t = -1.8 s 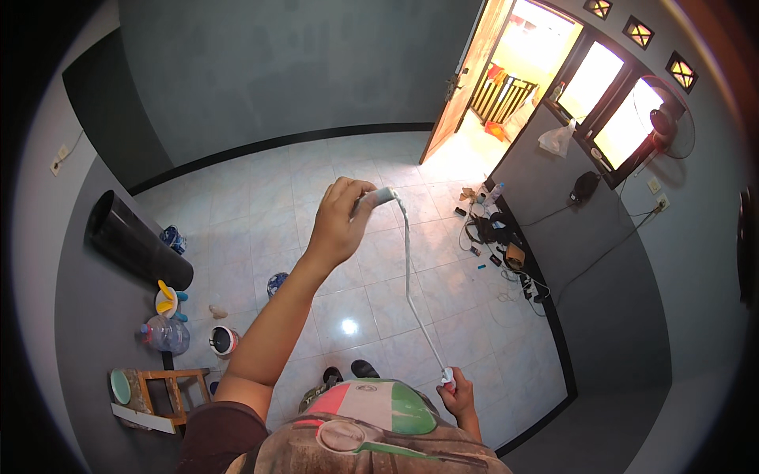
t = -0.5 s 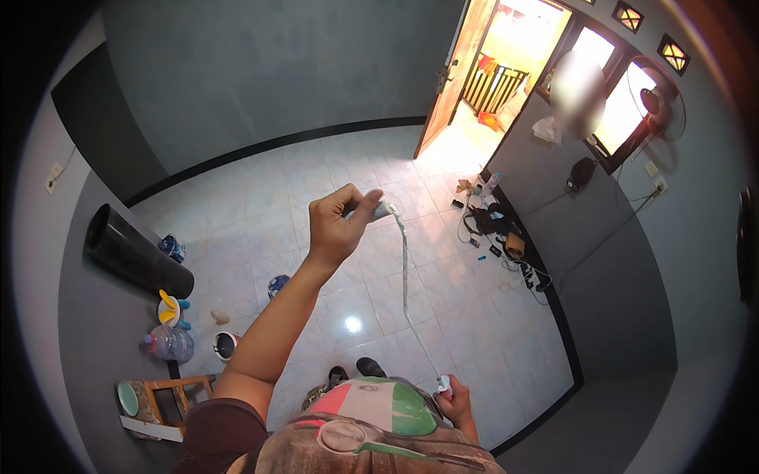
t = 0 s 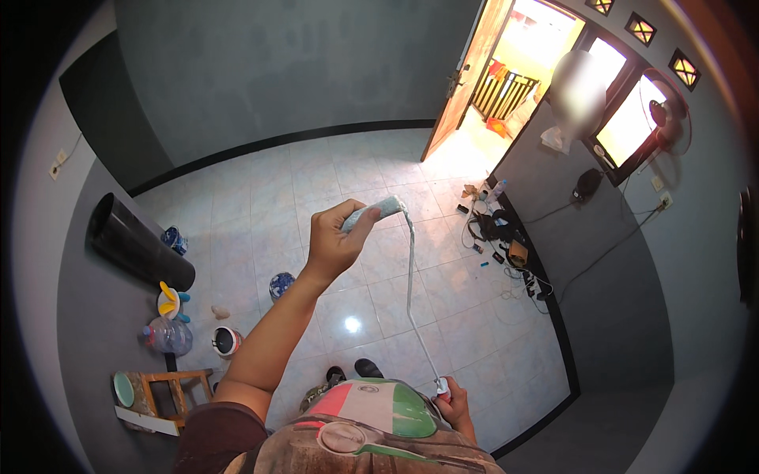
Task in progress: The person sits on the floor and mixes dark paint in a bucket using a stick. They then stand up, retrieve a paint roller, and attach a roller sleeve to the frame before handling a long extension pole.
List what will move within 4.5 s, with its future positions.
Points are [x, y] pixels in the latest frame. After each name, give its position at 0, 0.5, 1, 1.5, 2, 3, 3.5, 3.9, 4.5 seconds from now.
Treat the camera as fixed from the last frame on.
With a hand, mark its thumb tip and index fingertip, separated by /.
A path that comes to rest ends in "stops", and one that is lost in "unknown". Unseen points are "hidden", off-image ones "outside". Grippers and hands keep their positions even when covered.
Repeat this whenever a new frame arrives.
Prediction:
paint roller with grey sleeve: [410, 268] [418, 265] [421, 260] [425, 260] [417, 259] [416, 265] [431, 269] [430, 271] [411, 287]
left hand: [375, 209]/[371, 220] [371, 205]/[362, 216] [351, 192]/[355, 208] [356, 192]/[362, 205] [338, 189]/[349, 207] [346, 208]/[348, 201] [354, 231]/[353, 209] [346, 239]/[340, 215] [331, 257]/[312, 243]
right hand: [436, 396]/[440, 385] [435, 394]/[439, 382] [431, 393]/[435, 381] [433, 392]/[437, 381] [427, 394]/[432, 383] [428, 397]/[432, 389] [427, 398]/[431, 389] [422, 399]/[428, 390] [415, 408]/[422, 401]

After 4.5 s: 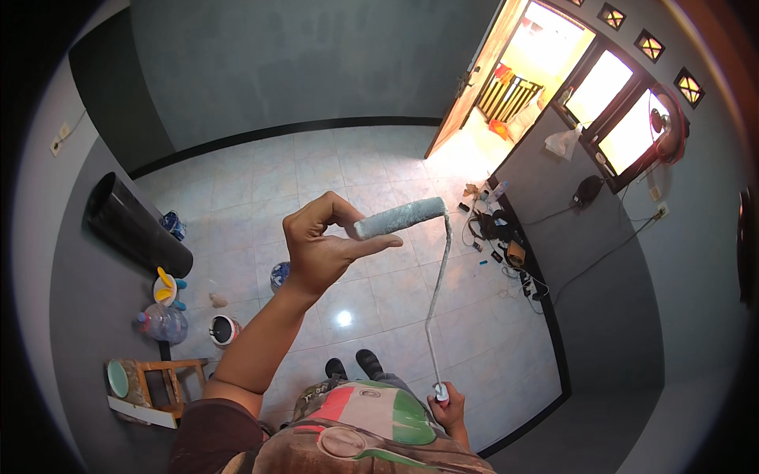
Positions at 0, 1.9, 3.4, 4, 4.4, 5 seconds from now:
paint roller with grey sleeve: [442, 273] [418, 130] [384, 60] [385, 51] [390, 49] [398, 46]
left hand: [386, 235]/[370, 220] [412, 122]/[413, 127] [383, 55]/[380, 57] [390, 54]/[384, 50] [385, 44]/[389, 49] [392, 41]/[392, 45]
right hand: [431, 396]/[437, 389] [422, 130]/[419, 133] [386, 65]/[381, 57] [393, 48]/[382, 50] [394, 46]/[386, 46] [404, 39]/[392, 43]

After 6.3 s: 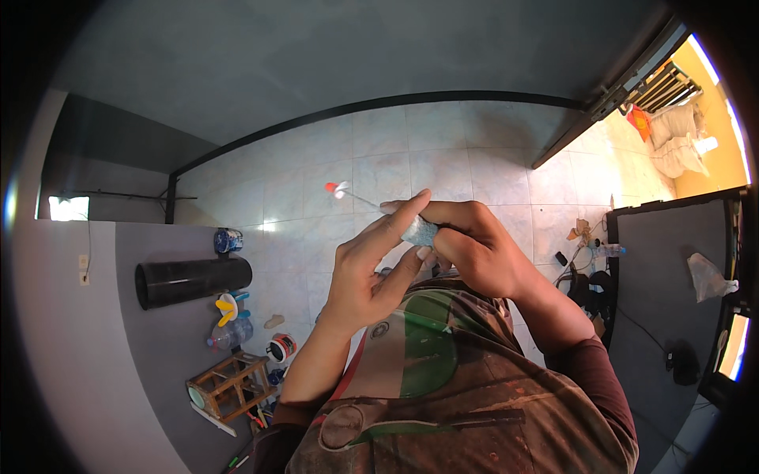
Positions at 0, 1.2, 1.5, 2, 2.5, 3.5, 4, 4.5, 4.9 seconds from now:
paint roller with grey sleeve: [417, 231] [420, 242] [420, 247] [407, 250] [423, 227] [332, 292] [303, 385] [315, 457] [294, 473]
left hand: [421, 250]/[423, 195] [412, 259]/[419, 205] [410, 262]/[414, 204] [422, 288]/[393, 215] [436, 278]/[395, 203] [414, 289]/[376, 226] [332, 361]/[285, 335] [316, 465]/[301, 451] [296, 473]/[292, 465]
right hand: [442, 238]/[417, 234] [433, 246]/[408, 251] [433, 251]/[396, 246] [407, 232]/[396, 215] [424, 244]/[424, 168] [380, 268]/[378, 196] [304, 349]/[272, 317] [302, 455]/[299, 448] outside

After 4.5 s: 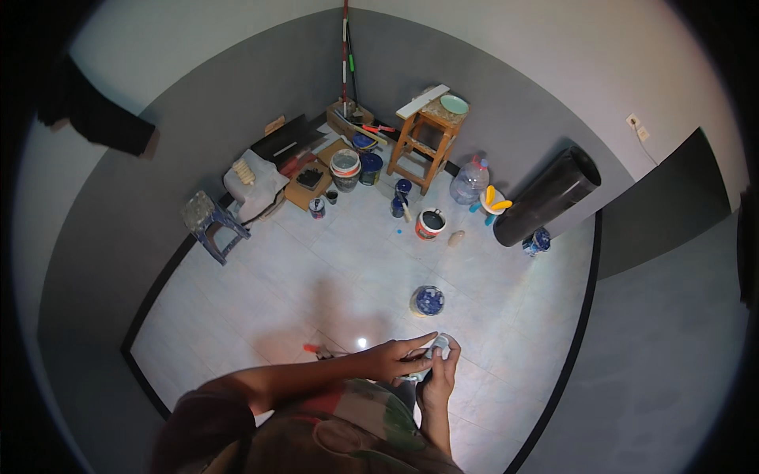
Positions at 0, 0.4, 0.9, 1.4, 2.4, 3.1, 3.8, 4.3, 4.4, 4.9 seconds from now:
paint roller with grey sleeve: [427, 357] [370, 232] [310, 145] [304, 147] [317, 159] [319, 155] [323, 153] [321, 194] [320, 180] [324, 179]
paint roller with pale blue-white sleeve: [382, 129] [382, 129] [382, 129] [382, 129] [366, 113] [356, 94] [359, 93] [353, 89] [360, 80] [354, 89]
red and white striped extension pole: [345, 57] [345, 57] [345, 57] [345, 57] [345, 57] [345, 57] [345, 57] [346, 72] stops
left hand: [428, 368]/[435, 331] [369, 237]/[377, 232] [292, 137]/[299, 150] [294, 143]/[300, 149] [308, 156]/[311, 158] [310, 154]/[313, 154] [315, 151]/[318, 153] [315, 188]/[316, 199] [318, 172]/[315, 188] [322, 173]/[324, 184]
right hand: [441, 346]/[443, 336] [370, 212]/[369, 209] [355, 101]/[361, 94] [360, 137]/[367, 139] [378, 120]/[381, 121] [361, 95]/[363, 95] [365, 94]/[367, 93] [355, 86]/[355, 87] stops

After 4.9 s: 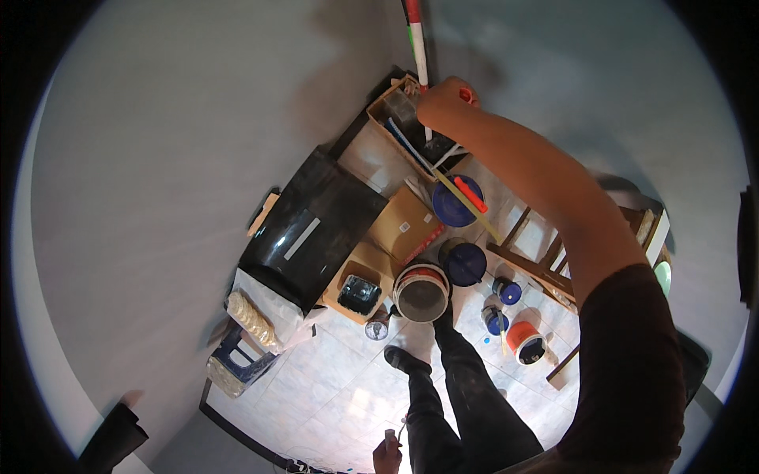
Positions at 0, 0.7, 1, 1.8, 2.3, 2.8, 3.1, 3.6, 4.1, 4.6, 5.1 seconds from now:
paint roller with grey sleeve: [395, 435] [393, 432] [382, 432] [332, 432] outside outside outside outside outside outside outside
paint roller with pale blue-white sleeve: [452, 149] [508, 153] [542, 171] [335, 429] outside hidden hidden hidden hidden hidden hidden
red and white striped extension pole: [421, 62] outside stops
left hand: [392, 437]/[395, 439] [394, 433]/[401, 442] [384, 433]/[388, 441] [340, 437]/[337, 428] outside outside outside outside outside outside outside
right hand: [453, 120]/[453, 113] [549, 137]/[550, 133] [590, 189]/[592, 188] outside/[462, 470] outside unknown

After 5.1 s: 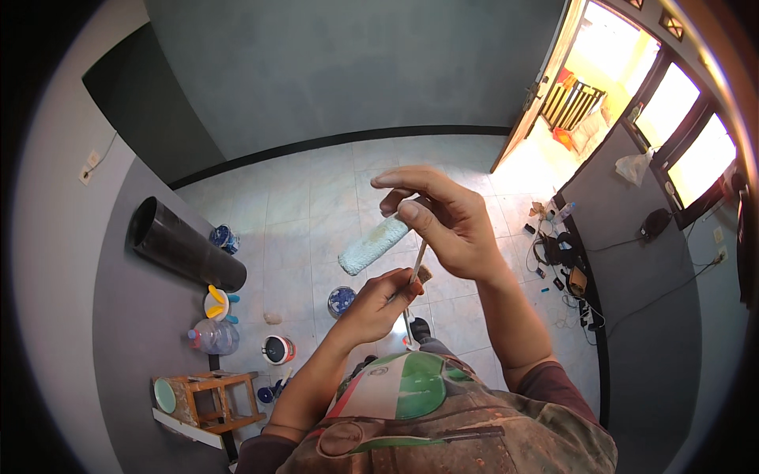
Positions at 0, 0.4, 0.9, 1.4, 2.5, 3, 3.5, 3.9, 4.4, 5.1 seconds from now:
paint roller with grey sleeve: [423, 275] hidden hidden hidden hidden hidden hidden [413, 317] [269, 427] outside
paint roller with pale blue-white sleeve: [409, 243] [408, 234] [433, 230] [447, 230] [533, 227] [535, 227] [494, 228] [403, 240] [268, 413] [196, 420]
left hand: [421, 287]/[418, 293] [431, 273]/[432, 273] [429, 275]/[433, 270] [432, 268]/[434, 267] [531, 256]/[530, 259] [530, 248]/[523, 253] [488, 246]/[485, 248] [413, 252]/[414, 262] [271, 438]/[288, 429] outside
right hand: [402, 207]/[384, 179] [417, 207]/[428, 202] [446, 199]/[447, 199] [457, 176]/[434, 176] [540, 209]/[552, 211] [529, 205]/[552, 209] [491, 218]/[502, 209] [433, 208]/[413, 172] [377, 375]/[374, 375] [270, 419]/[271, 413]

